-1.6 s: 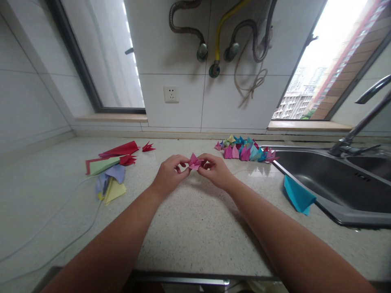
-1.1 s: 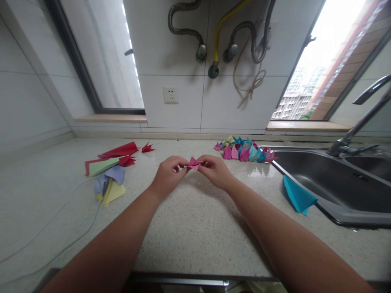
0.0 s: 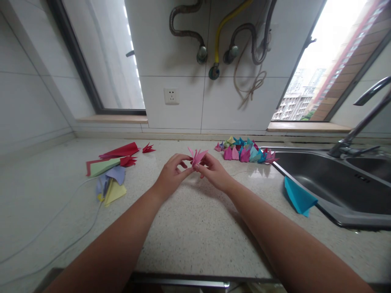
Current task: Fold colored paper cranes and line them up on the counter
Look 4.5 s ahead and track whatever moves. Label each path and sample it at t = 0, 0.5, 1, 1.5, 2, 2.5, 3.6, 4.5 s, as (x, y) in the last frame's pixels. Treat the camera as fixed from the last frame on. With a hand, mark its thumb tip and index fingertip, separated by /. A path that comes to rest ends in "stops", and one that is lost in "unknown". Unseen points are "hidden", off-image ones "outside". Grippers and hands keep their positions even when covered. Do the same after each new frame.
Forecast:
right hand: (195, 165)/(195, 163) (196, 165)/(195, 163) (195, 166)/(194, 164) (194, 167)/(194, 165) (194, 167)/(193, 165) (194, 168)/(192, 165) (195, 167)/(194, 166) (198, 166)/(199, 174)

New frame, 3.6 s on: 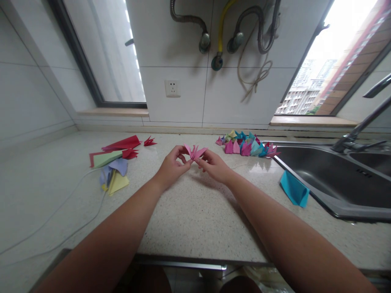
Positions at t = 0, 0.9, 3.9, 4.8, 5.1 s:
pink paper crane: (195, 154) (194, 154) (192, 161) (195, 161) (195, 162)
left hand: (193, 161)/(191, 152) (194, 161)/(190, 151) (194, 167)/(191, 158) (195, 168)/(193, 160) (197, 169)/(198, 160)
right hand: (196, 159)/(195, 158) (198, 158)/(200, 166) outside (206, 156)/(207, 158) (201, 166)/(201, 156)

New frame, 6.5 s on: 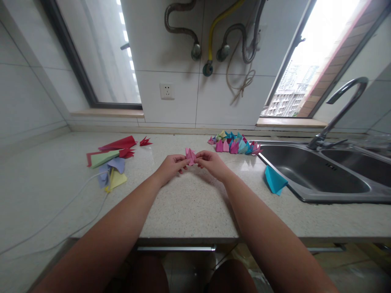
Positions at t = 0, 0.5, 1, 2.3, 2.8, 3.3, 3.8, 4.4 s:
pink paper crane: (190, 157) (189, 157) (194, 160) (230, 147) (229, 148) (230, 147) hidden hidden
right hand: (195, 160)/(194, 160) (195, 160)/(198, 160) (196, 157)/(193, 155) (233, 145)/(231, 144) (233, 146)/(230, 145) (234, 145)/(231, 144) (233, 148)/(232, 146) (231, 149)/(230, 149)

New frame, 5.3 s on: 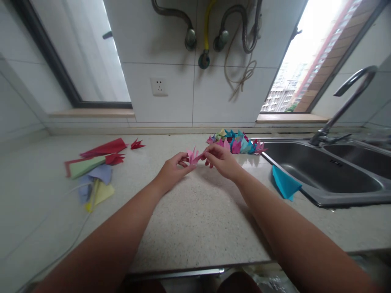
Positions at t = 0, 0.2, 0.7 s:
left hand: (196, 167)/(194, 157) (193, 164)/(194, 160) (197, 168)/(196, 169)
right hand: (205, 154)/(206, 155) (200, 157)/(200, 156) (195, 163)/(196, 166)

